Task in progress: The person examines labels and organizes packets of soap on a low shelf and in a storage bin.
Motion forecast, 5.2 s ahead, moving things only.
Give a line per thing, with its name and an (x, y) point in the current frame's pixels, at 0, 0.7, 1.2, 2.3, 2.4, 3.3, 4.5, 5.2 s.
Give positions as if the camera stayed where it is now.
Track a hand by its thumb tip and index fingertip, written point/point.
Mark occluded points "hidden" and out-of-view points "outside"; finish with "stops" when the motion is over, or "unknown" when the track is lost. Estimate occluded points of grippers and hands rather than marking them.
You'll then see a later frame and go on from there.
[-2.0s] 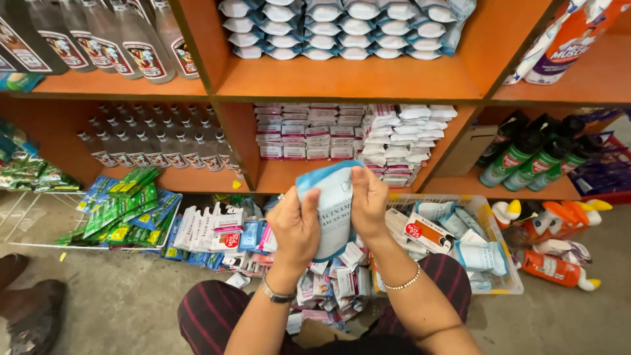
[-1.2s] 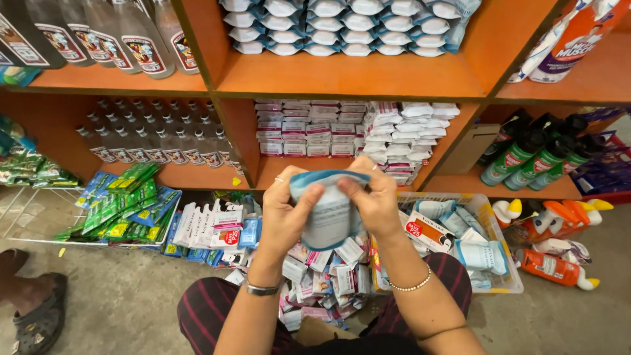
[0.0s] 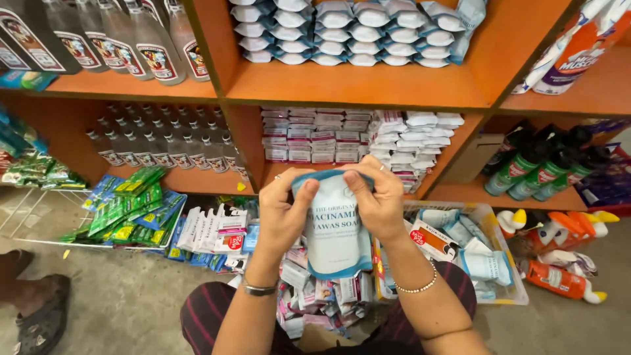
blue and white soap pouch: (335, 223) (332, 204) (328, 198) (331, 164) (326, 163) (325, 157) (324, 164) (320, 180)
left hand: (318, 182)/(316, 178) (303, 182)/(299, 199) (301, 179)/(300, 192) (304, 169)/(303, 189) (301, 168)/(302, 188) (320, 192)/(314, 164) (300, 171)/(305, 183) (294, 178)/(294, 186)
right hand: (343, 176)/(339, 172) (366, 170)/(359, 171) (358, 174)/(343, 171) (363, 167)/(351, 180) (361, 170)/(350, 184) (340, 192)/(331, 164) (361, 168)/(360, 185) (351, 175)/(348, 191)

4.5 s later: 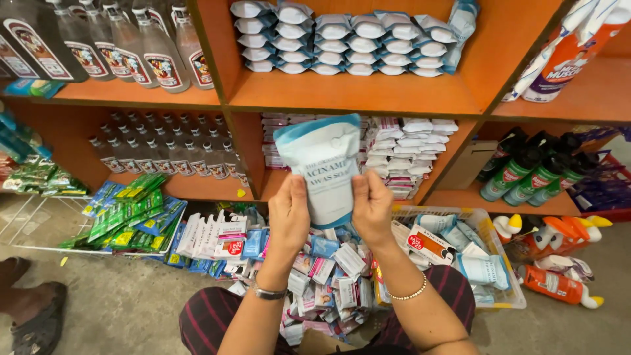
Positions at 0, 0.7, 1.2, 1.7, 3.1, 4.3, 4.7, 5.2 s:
blue and white soap pouch: (323, 171) (319, 186) (325, 204) (325, 214) (328, 232) (320, 232) (324, 226) (316, 211)
left hand: (301, 177)/(305, 189) (296, 183)/(295, 192) (297, 188)/(299, 200) (299, 189)/(291, 207) (309, 196)/(306, 201) (305, 197)/(300, 204) (293, 192)/(288, 209) (283, 192)/(286, 204)
right hand: (359, 175)/(358, 192) (350, 182)/(347, 198) (357, 178)/(341, 174) (352, 184)/(354, 195) (345, 193)/(345, 204) (337, 193)/(334, 198) (341, 185)/(341, 195) (354, 183)/(345, 192)

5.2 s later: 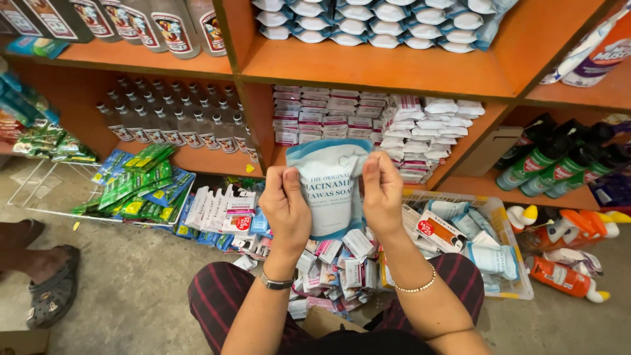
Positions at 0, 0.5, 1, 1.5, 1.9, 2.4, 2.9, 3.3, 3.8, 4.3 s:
blue and white soap pouch: (328, 189) (336, 190) (324, 178) (341, 182) (328, 185) (338, 171) (339, 160) (335, 155) (334, 153) (324, 175)
left hand: (295, 168)/(297, 180) (302, 169)/(298, 187) (293, 167)/(292, 185) (318, 178)/(309, 193) (293, 166)/(296, 180) (305, 171)/(303, 183) (309, 174)/(303, 192) (305, 170)/(316, 183) (311, 172)/(307, 192) (297, 156)/(298, 170)
right hand: (371, 161)/(359, 170) (368, 159)/(359, 169) (355, 165)/(350, 178) (363, 161)/(363, 168) (356, 174)/(360, 179) (369, 159)/(362, 166) (372, 161)/(366, 175) (370, 157)/(364, 174) (364, 159)/(359, 165) (359, 158)/(355, 158)

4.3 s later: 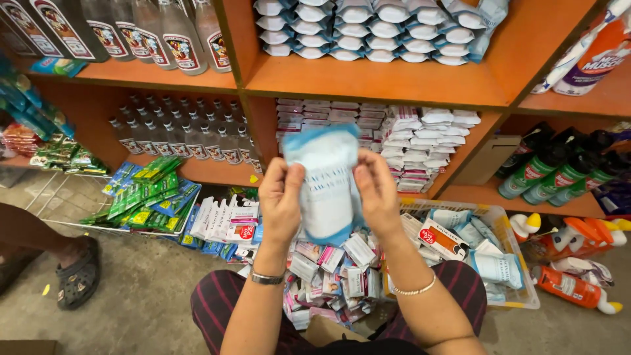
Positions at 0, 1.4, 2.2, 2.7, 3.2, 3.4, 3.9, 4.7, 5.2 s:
blue and white soap pouch: (325, 184) (313, 170) (329, 207) (330, 207) (328, 199) (329, 198) (334, 203) (329, 190) (324, 187)
left hand: (299, 167)/(300, 180) (302, 172)/(312, 170) (309, 173)/(307, 179) (317, 174)/(310, 182) (300, 179)/(299, 192) (310, 191)/(305, 197) (309, 188)/(304, 203) (298, 169)/(304, 185) (294, 176)/(298, 193)
right hand: (358, 168)/(355, 169) (316, 198)/(326, 165) (347, 171)/(339, 174) (351, 167)/(341, 171) (358, 175)/(354, 186) (364, 173)/(359, 183) (365, 174)/(356, 187) (359, 168)/(352, 181) (352, 176)/(349, 187)

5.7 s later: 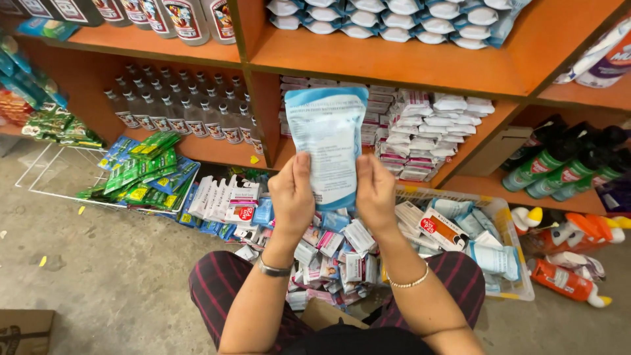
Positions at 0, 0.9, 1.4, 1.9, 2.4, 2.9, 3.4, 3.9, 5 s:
blue and white soap pouch: (328, 147) (332, 140) (334, 134) (340, 127) (360, 119) (340, 133) (344, 122) (339, 132) (353, 170)
left hand: (302, 154)/(310, 169) (337, 176)/(328, 143) (327, 175)/(331, 146) (331, 169)/(335, 142) (325, 163)/(310, 144) (302, 155)/(311, 173) (336, 178)/(336, 170) (317, 163)/(318, 173) (329, 171)/(317, 180)
right hand: (362, 157)/(354, 172) (368, 142)/(362, 144) (344, 174)/(339, 151) (364, 166)/(349, 146) (365, 162)/(353, 153) (367, 168)/(350, 168) (360, 170)/(350, 178) (364, 175)/(349, 172) (387, 165)/(379, 163)

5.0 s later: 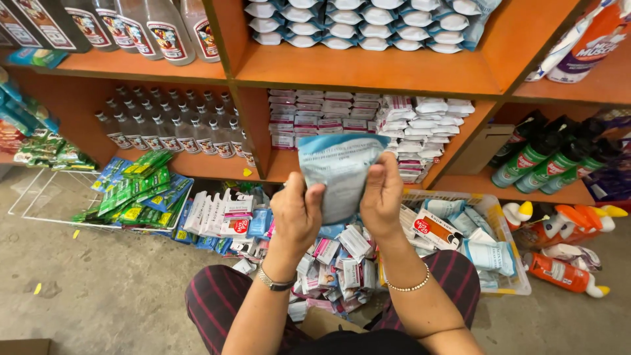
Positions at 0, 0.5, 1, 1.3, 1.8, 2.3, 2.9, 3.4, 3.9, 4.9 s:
blue and white soap pouch: (341, 177) (344, 183) (335, 193) (332, 196) (334, 211) (332, 225) (334, 209) (333, 199) (328, 197) (323, 183)
left hand: (318, 180)/(307, 189) (320, 182)/(310, 197) (319, 170)/(315, 172) (321, 172)/(315, 171) (328, 178)/(330, 161) (323, 175)/(333, 170) (313, 172)/(316, 175) (308, 176)/(302, 193) (298, 182)/(296, 196) (295, 179)/(303, 191)
right hand: (373, 171)/(366, 170) (382, 162)/(370, 167) (373, 167)/(371, 182) (368, 164)/(362, 170) (352, 174)/(351, 170) (344, 177)/(343, 176) (351, 166)/(349, 165) (364, 167)/(358, 173) (362, 174)/(358, 179) (360, 174)/(357, 183)

